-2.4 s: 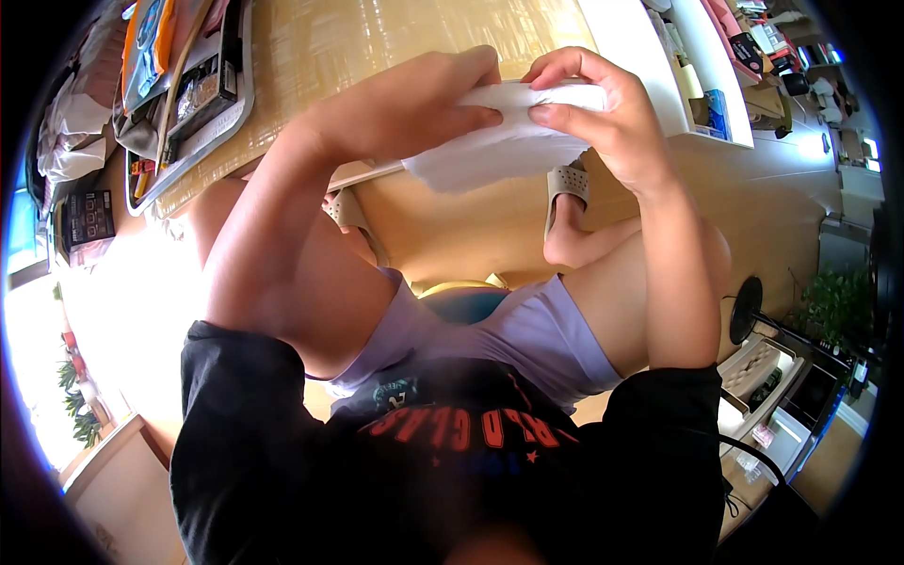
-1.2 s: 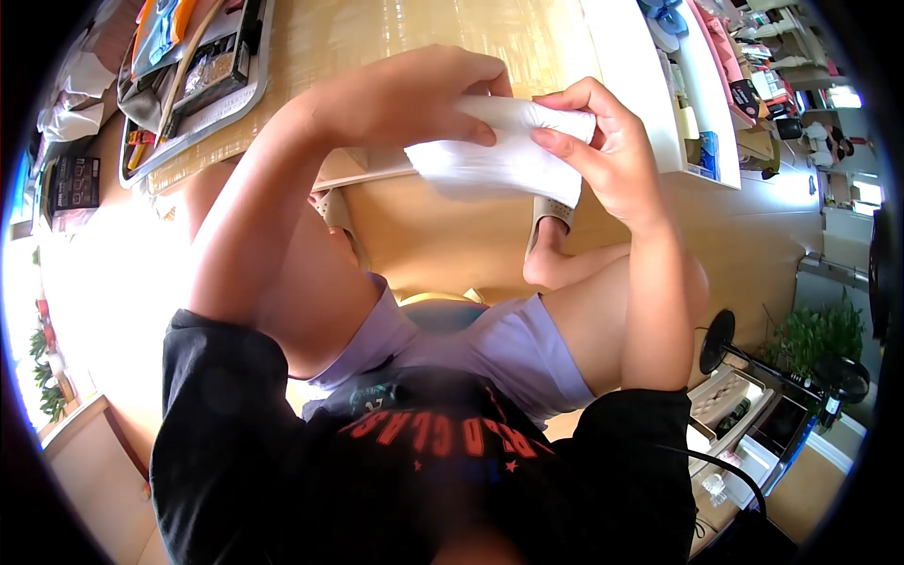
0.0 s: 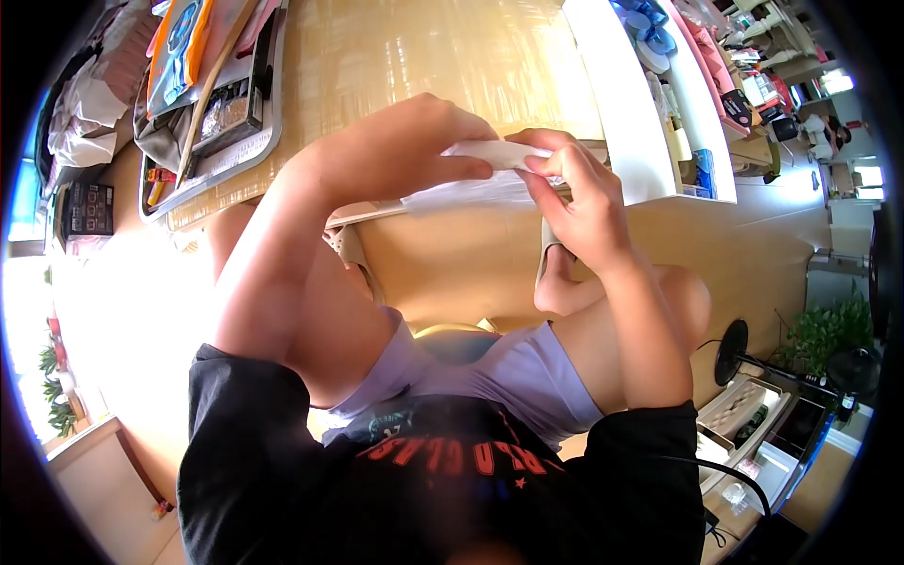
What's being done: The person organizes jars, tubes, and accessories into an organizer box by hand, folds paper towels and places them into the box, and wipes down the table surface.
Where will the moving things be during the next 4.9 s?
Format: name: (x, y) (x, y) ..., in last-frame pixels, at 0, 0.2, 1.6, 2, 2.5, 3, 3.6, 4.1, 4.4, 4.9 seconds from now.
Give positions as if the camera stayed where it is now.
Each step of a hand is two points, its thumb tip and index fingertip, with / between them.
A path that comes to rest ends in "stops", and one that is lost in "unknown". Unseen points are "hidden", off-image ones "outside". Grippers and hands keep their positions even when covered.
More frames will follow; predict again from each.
rolled white paper towels: (492, 161) (506, 158) (495, 173) (517, 184) (517, 193) (517, 191) (529, 186) (545, 206) (587, 221) (642, 194)
left hand: (490, 171)/(486, 148) (489, 153)/(495, 128) (519, 158)/(505, 150) (539, 157)/(521, 144) (520, 169)/(510, 143) (516, 182)/(507, 149) (522, 191)/(516, 162) (521, 245)/(494, 228) (510, 251)/(549, 210) (574, 201)/(542, 161)
right hand: (522, 169)/(536, 155) (529, 164)/(548, 134) (561, 156)/(548, 118) (569, 145)/(567, 116) (557, 158)/(550, 141) (561, 165)/(557, 138) (561, 185)/(559, 153) (567, 220)/(563, 195) (621, 232)/(601, 195) (696, 226)/(690, 181)

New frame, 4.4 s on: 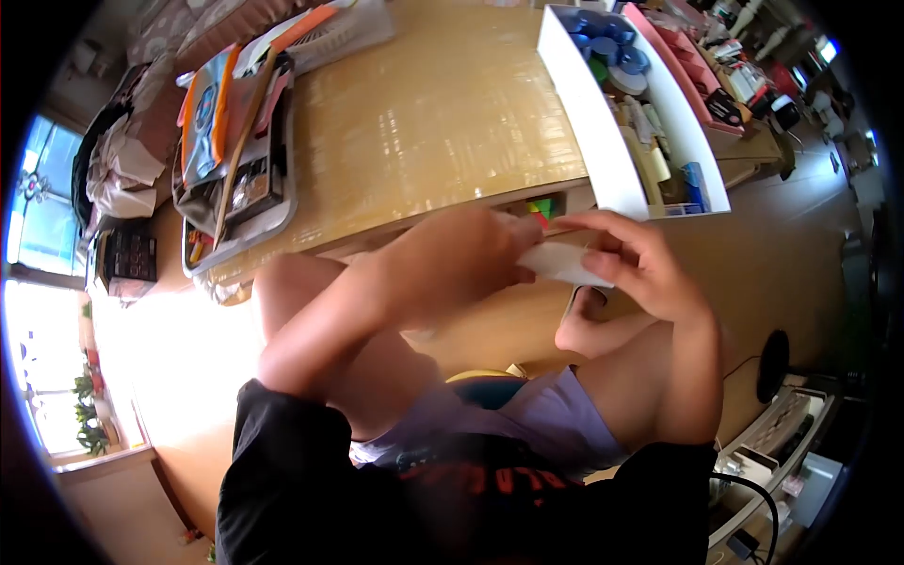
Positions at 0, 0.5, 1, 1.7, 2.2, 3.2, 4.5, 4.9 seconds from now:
rolled white paper towels: (554, 261) (610, 223) (676, 125) (652, 163) (653, 175) (657, 167) (654, 161) (641, 158)
left hand: (486, 296)/(521, 255) (532, 245)/(503, 213) (629, 202)/(601, 147) (622, 192)/(654, 150) (642, 169)/(653, 167) (640, 178)/(654, 150) (638, 180)/(643, 147) (635, 147)/(610, 116)
right hand: (584, 267)/(563, 235) (662, 247)/(649, 203) (692, 161)/(693, 141) (674, 173)/(663, 156) (665, 170)/(662, 174) (653, 184)/(656, 199) (655, 195)/(658, 182) (649, 198)/(642, 189)

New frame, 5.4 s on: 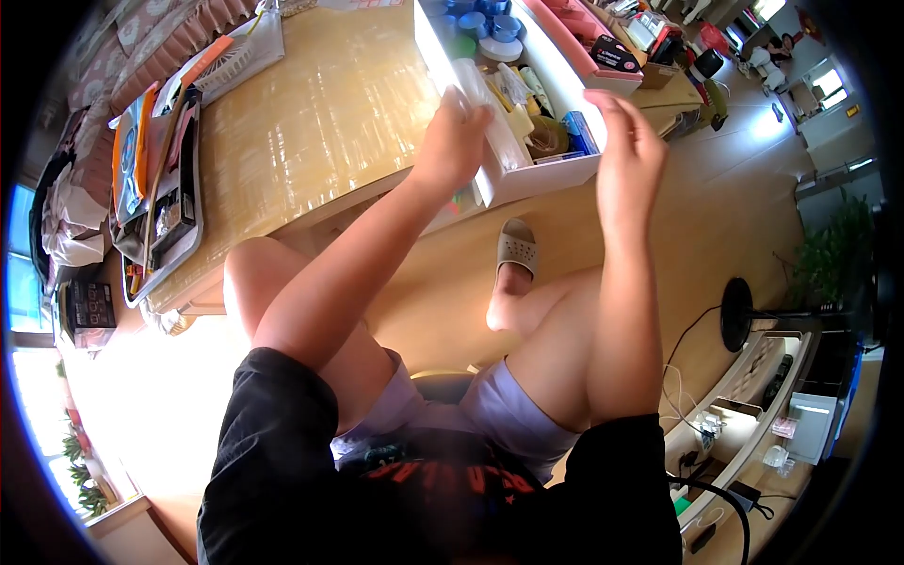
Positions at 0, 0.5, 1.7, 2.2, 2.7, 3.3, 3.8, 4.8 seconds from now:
rolled white paper towels: (490, 116) (494, 84) stops
white organizer box with jars and tubes: (514, 88) (513, 80) (527, 50) stops
folded white wiping tissue: hidden hidden hidden outside outside outside (188, 126) (328, 50)
left hand: (488, 110)/(471, 102) (513, 139)/(452, 93) (487, 130)/(494, 115) (471, 110)/(476, 100) (470, 110)/(470, 100) (474, 108)/(472, 102) (475, 196)/(481, 178) unknown
right hand: (608, 103)/(592, 94) (590, 141)/(595, 117) (421, 29)/(417, 21) (390, 75)/(420, 64) outside outside (213, 119)/(206, 107) (359, 47)/(349, 35)

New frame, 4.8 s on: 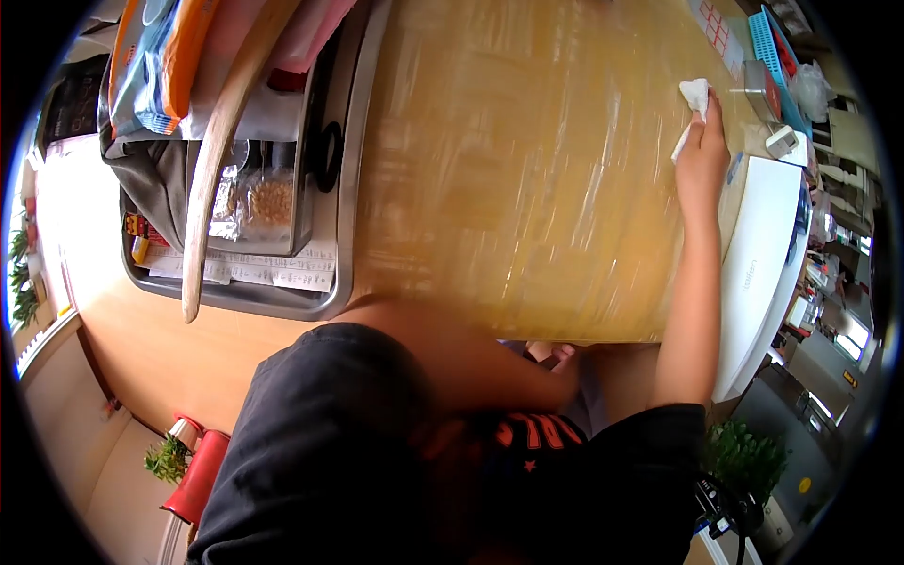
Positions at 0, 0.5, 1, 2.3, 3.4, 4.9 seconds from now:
folded white wiping tissue: (692, 113) (534, 143) (664, 145) (711, 144) (696, 442) (762, 398)
right hand: (696, 117)/(699, 84) (560, 137)/(531, 101) (450, 284)/(404, 227) (708, 151)/(719, 127) (692, 455)/(702, 432) (796, 353)/(804, 348)

